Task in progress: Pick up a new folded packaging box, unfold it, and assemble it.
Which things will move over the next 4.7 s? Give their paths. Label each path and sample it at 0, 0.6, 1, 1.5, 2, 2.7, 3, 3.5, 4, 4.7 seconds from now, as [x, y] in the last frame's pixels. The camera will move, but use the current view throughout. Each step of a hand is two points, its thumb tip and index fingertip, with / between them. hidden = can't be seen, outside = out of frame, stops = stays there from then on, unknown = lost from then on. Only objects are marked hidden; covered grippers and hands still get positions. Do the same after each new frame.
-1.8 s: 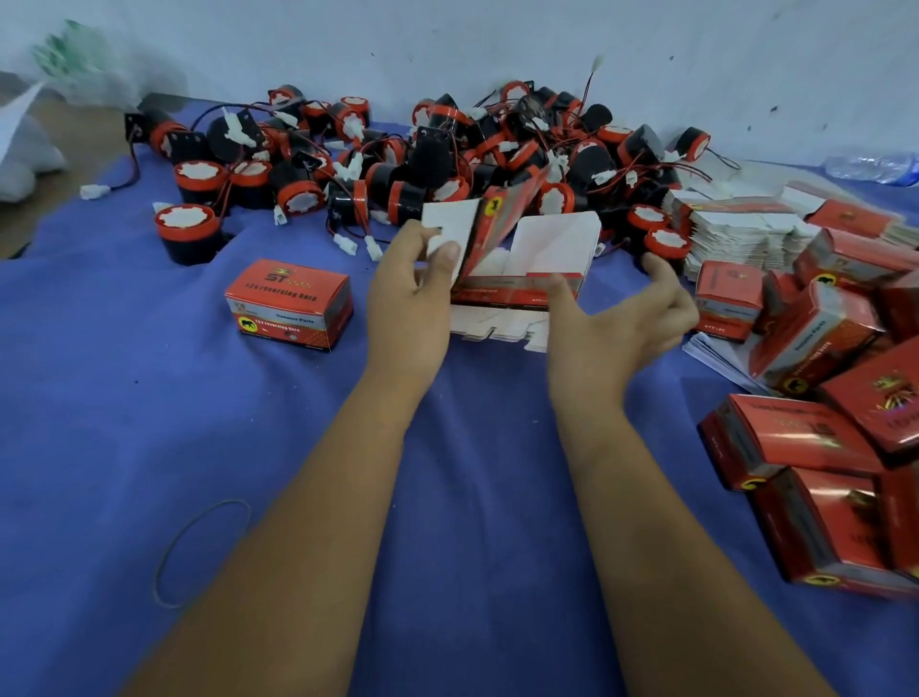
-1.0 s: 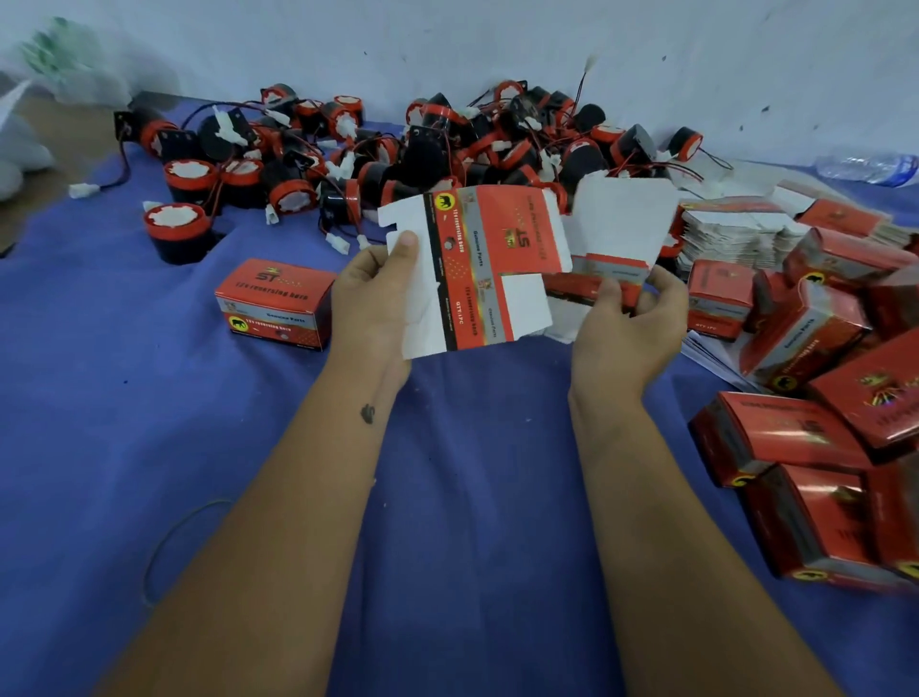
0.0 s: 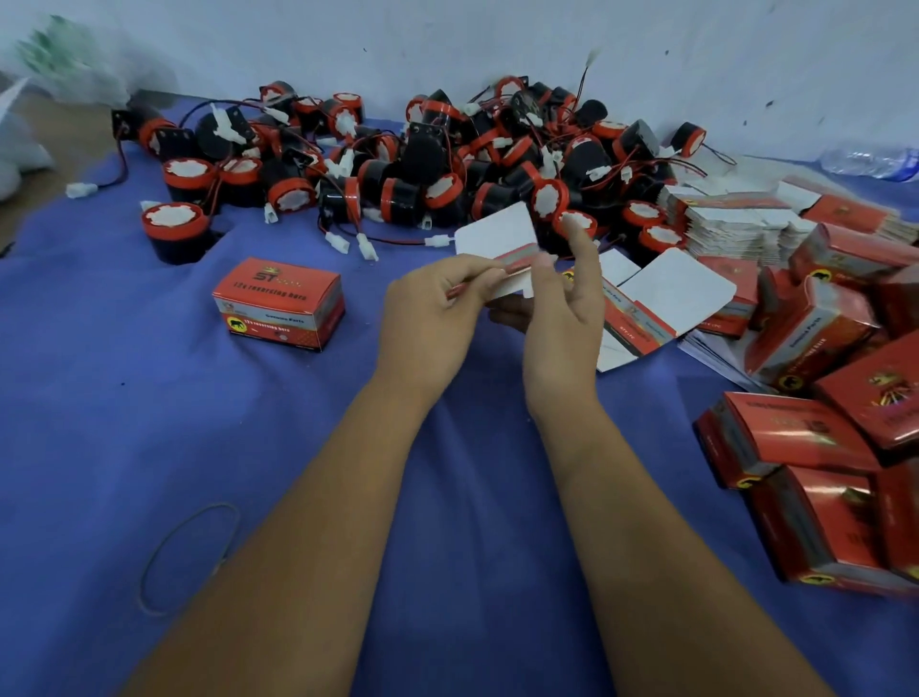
red cardboard packaging box: [503, 262] [471, 272] [460, 261] [509, 297] [517, 287] [494, 279] [487, 280] [482, 279] [489, 283] [487, 288]
left hand: [492, 269]/[505, 265] [511, 288]/[515, 296] [370, 220]/[403, 197] [502, 298]/[517, 250] [495, 279]/[506, 239] [473, 245]/[483, 228] [461, 267]/[475, 213] [460, 270]/[473, 216] [468, 250]/[494, 216] [469, 267]/[491, 229]
right hand: [539, 257]/[556, 220] [519, 315]/[519, 333] [514, 302]/[515, 316] [554, 298]/[560, 271] [563, 280]/[549, 265] [517, 247]/[512, 235] [507, 276]/[509, 230] [505, 251]/[487, 222] [518, 261]/[507, 229] [495, 281]/[503, 239]

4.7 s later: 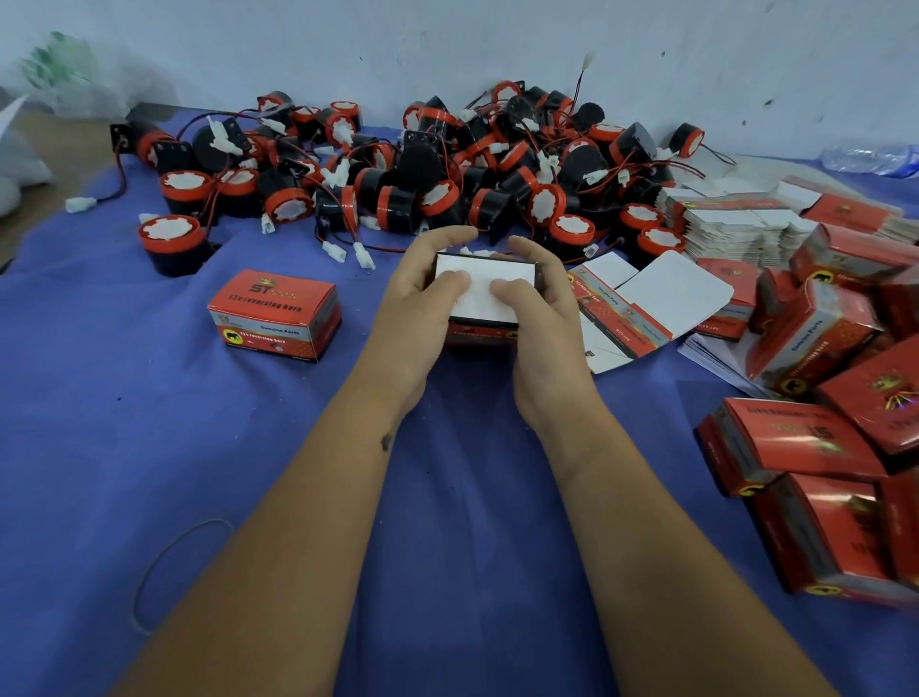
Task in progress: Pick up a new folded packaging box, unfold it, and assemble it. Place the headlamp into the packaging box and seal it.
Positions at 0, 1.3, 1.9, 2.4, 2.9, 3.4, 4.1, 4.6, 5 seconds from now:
red cardboard packaging box: [482, 296] [453, 279] [457, 276] [452, 268] [455, 278] [480, 292] [478, 295] [475, 292] [459, 286]
black and red wired round unit: [570, 234] [570, 234] [558, 232] [602, 226] [566, 241] [475, 279] [467, 288] [463, 290] [444, 287]
left hand: [464, 276]/[484, 237] [430, 320]/[453, 288] [453, 313]/[442, 297] [446, 308]/[434, 229] [464, 305]/[408, 188] [486, 321]/[437, 196] [469, 270]/[426, 229] [478, 276]/[446, 244] [458, 280]/[432, 246]
right hand: [491, 289]/[498, 247] [514, 303]/[491, 287] [538, 238]/[579, 223] [569, 214]/[627, 204] [548, 233]/[609, 228] [489, 236]/[505, 260] [496, 266]/[505, 289] unknown

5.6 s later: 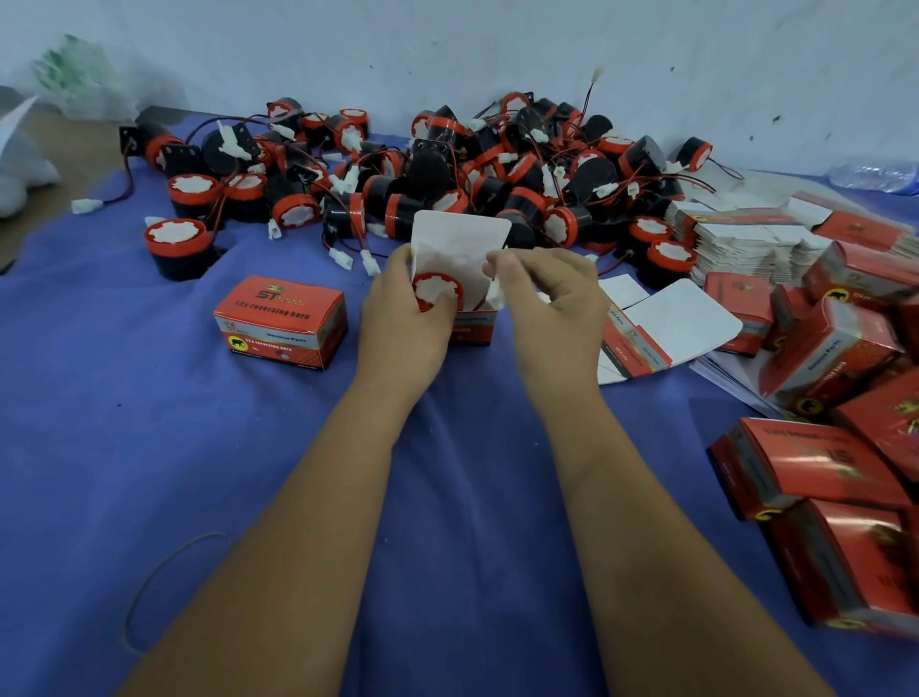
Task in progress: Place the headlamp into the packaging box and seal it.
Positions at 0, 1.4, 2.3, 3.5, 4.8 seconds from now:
red cardboard packaging box: [459, 296] [472, 299] [473, 302] [472, 308] [468, 322]
black and red wired round unit: [438, 293] [456, 299] [479, 294] [467, 295] hidden
left hand: [446, 287]/[426, 245] [467, 288]/[443, 251] [458, 289]/[451, 250] [450, 282]/[454, 256] [456, 298]/[466, 268]
right hand: [508, 256]/[489, 262] [504, 284]/[510, 271] [479, 302]/[484, 322] [508, 286]/[506, 257] [488, 305]/[481, 275]

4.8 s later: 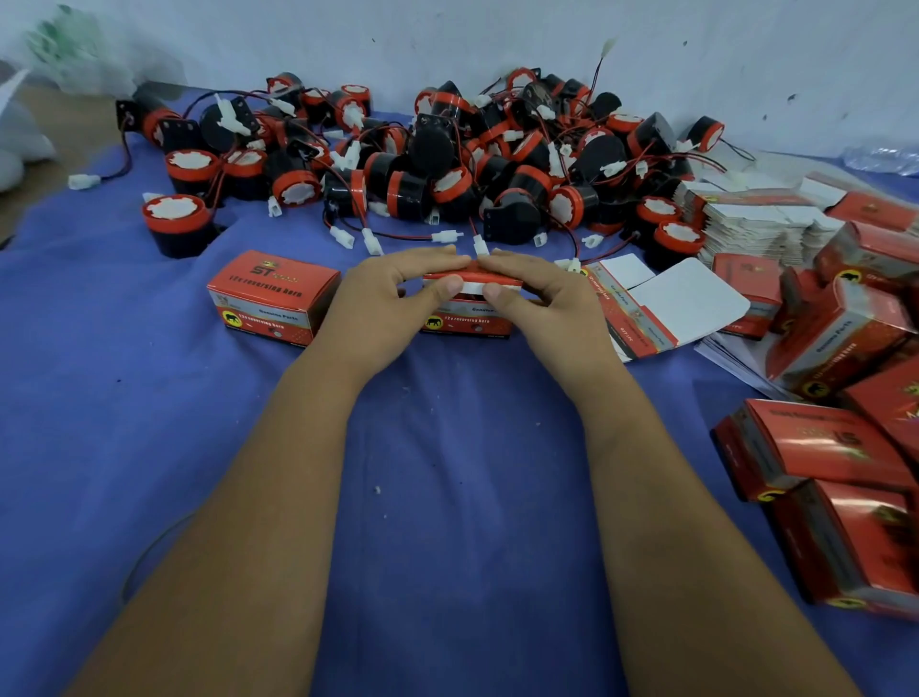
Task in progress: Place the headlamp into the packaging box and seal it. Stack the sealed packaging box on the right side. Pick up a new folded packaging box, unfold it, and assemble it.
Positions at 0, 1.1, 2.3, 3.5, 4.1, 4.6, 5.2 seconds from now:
red cardboard packaging box: [471, 302] [491, 282] [458, 275] [289, 300] stops
stack of flat red and white cartons: [649, 309] [649, 309] [649, 309] [434, 242] [470, 245] [487, 251] [483, 250]
left hand: [458, 277]/[469, 246] [464, 291]/[479, 277] [418, 258]/[445, 227] [411, 269]/[419, 250] [437, 224]/[416, 207] [419, 225]/[435, 239] [453, 250]/[426, 232]
right hand: [491, 284]/[484, 253] [505, 294]/[482, 263] [481, 304]/[461, 252] [462, 329]/[446, 281] [508, 247]/[542, 267] [554, 261]/[537, 245] [571, 251]/[554, 253]

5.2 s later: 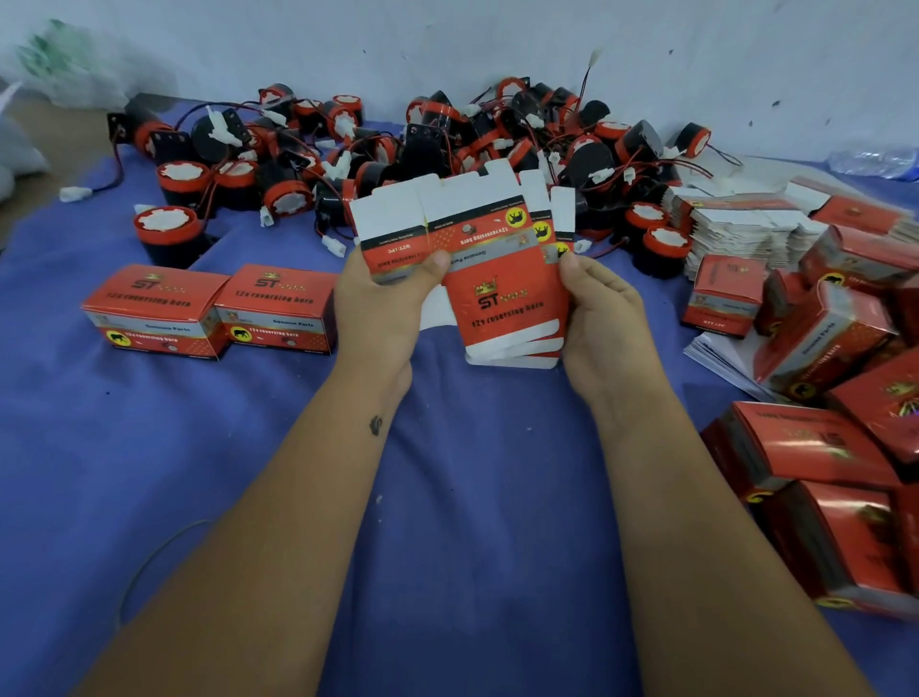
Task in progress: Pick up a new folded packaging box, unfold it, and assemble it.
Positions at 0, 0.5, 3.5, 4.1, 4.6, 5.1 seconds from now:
stack of flat red and white cartons: [471, 259] [474, 260] [629, 330] stops
red cardboard packaging box: hidden [599, 264] [574, 149] [430, 261] [473, 258] [522, 276]
left hand: [443, 258]/[417, 240] [428, 254]/[422, 249] [475, 268]/[507, 251] [381, 235]/[388, 208] [421, 225]/[445, 201] [540, 315]/[517, 221]
right hand: [560, 258]/[543, 259] [638, 265]/[605, 273] [599, 232]/[600, 170] [440, 308]/[436, 298] [530, 274]/[520, 292] [578, 275]/[574, 282]

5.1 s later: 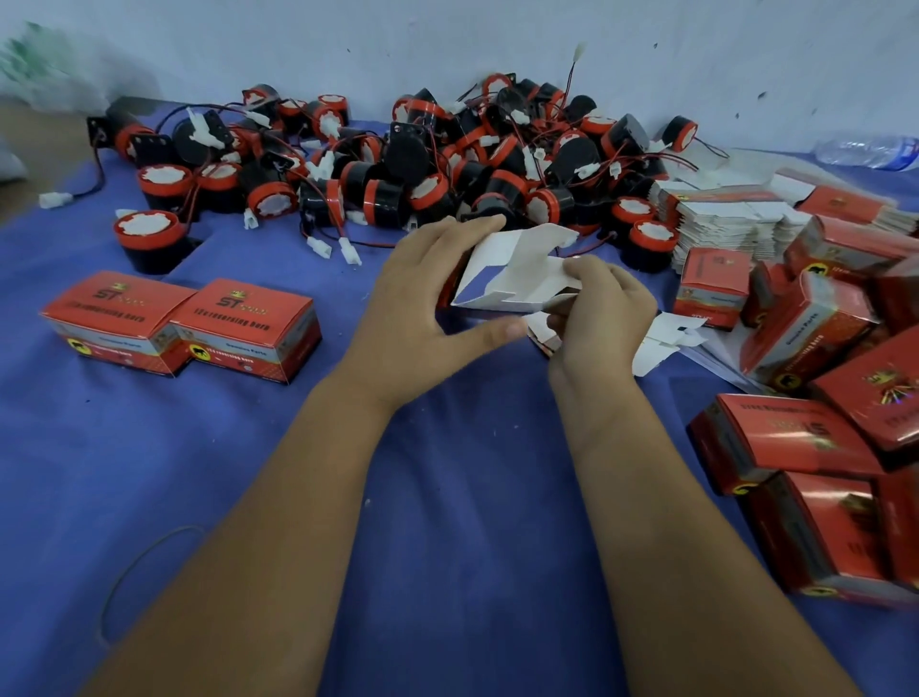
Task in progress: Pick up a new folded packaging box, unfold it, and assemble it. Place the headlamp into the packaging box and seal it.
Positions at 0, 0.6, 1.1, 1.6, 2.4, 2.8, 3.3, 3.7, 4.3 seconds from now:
red cardboard packaging box: [505, 273] [461, 273] [458, 280] [464, 283] [461, 293] [466, 285] [401, 236] [384, 234] [391, 237]
black and red wired round unit: [550, 207] [550, 207] [550, 207] [550, 207] [550, 207] [550, 207] [550, 207] [543, 204] [526, 208]
left hand: [523, 312]/[498, 218] [445, 238]/[424, 214] [409, 213]/[445, 196] [431, 252]/[448, 205] [434, 254]/[451, 227] [428, 228]/[436, 177] [413, 241]/[356, 216] [406, 245]/[347, 228] [411, 246]/[352, 231]
right hand: [563, 271]/[559, 278] [493, 242]/[480, 226] [492, 278]/[474, 217] [486, 256]/[468, 220] [475, 266]/[471, 241] [507, 240]/[485, 247] [461, 267]/[476, 229] [469, 214]/[481, 168] [504, 224]/[540, 204]

